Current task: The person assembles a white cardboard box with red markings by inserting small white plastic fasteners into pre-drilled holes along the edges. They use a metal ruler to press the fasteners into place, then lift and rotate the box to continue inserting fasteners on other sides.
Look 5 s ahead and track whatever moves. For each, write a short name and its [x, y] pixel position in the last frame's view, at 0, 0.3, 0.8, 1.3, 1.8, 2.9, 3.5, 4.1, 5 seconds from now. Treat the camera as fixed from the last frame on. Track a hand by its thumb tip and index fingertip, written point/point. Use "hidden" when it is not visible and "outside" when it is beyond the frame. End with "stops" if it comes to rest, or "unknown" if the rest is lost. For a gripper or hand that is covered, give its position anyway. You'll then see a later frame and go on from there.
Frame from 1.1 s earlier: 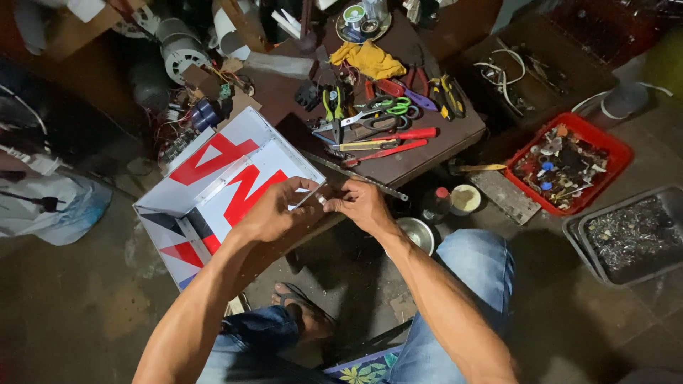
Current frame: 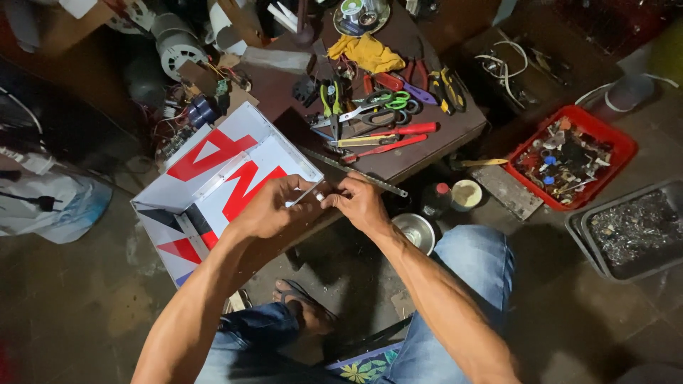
left hand: [314, 209]/[324, 193] [312, 210]/[321, 193] [312, 210]/[320, 193] [312, 209]/[320, 191] [312, 209]/[319, 192] [312, 211]/[319, 193] [314, 212]/[322, 192] [310, 207]/[319, 186] [307, 209]/[308, 182]
right hand: [320, 197]/[337, 195] [321, 203]/[338, 193] [320, 202]/[338, 193] [321, 200]/[334, 195] [321, 200]/[338, 196] [319, 198]/[330, 193] [323, 205]/[326, 189] [346, 184]/[351, 194] [318, 171]/[335, 193]

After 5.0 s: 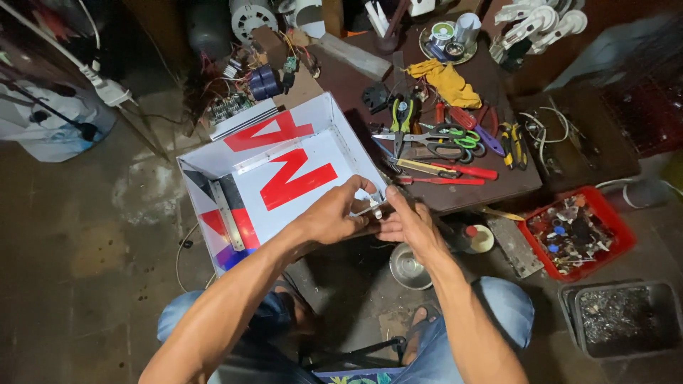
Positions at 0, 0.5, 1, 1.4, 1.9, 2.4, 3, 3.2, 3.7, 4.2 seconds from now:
white box with red markings: [277, 183] [276, 178] [276, 184] [256, 238] [203, 342] [200, 345] [197, 341] [196, 339] [202, 329] [197, 325]
small white plastic fastener: [378, 213] [377, 209] [377, 215] [382, 255] hidden hidden hidden hidden hidden hidden
left hand: [370, 223]/[375, 196] [366, 220]/[374, 191] [368, 235]/[375, 203] [363, 283]/[379, 242] [333, 324]/[340, 284] [337, 317]/[324, 270] [332, 304]/[321, 267] [335, 301]/[320, 266] [335, 291]/[318, 272] [342, 295]/[317, 268]
right hand: [392, 189]/[388, 211] [383, 182]/[383, 203] [375, 201]/[377, 210] [396, 259]/[388, 228] [365, 301]/[346, 252] [356, 288]/[337, 245] [352, 290]/[339, 244] [352, 287]/[341, 244] [341, 284]/[336, 256] [337, 281]/[332, 270]

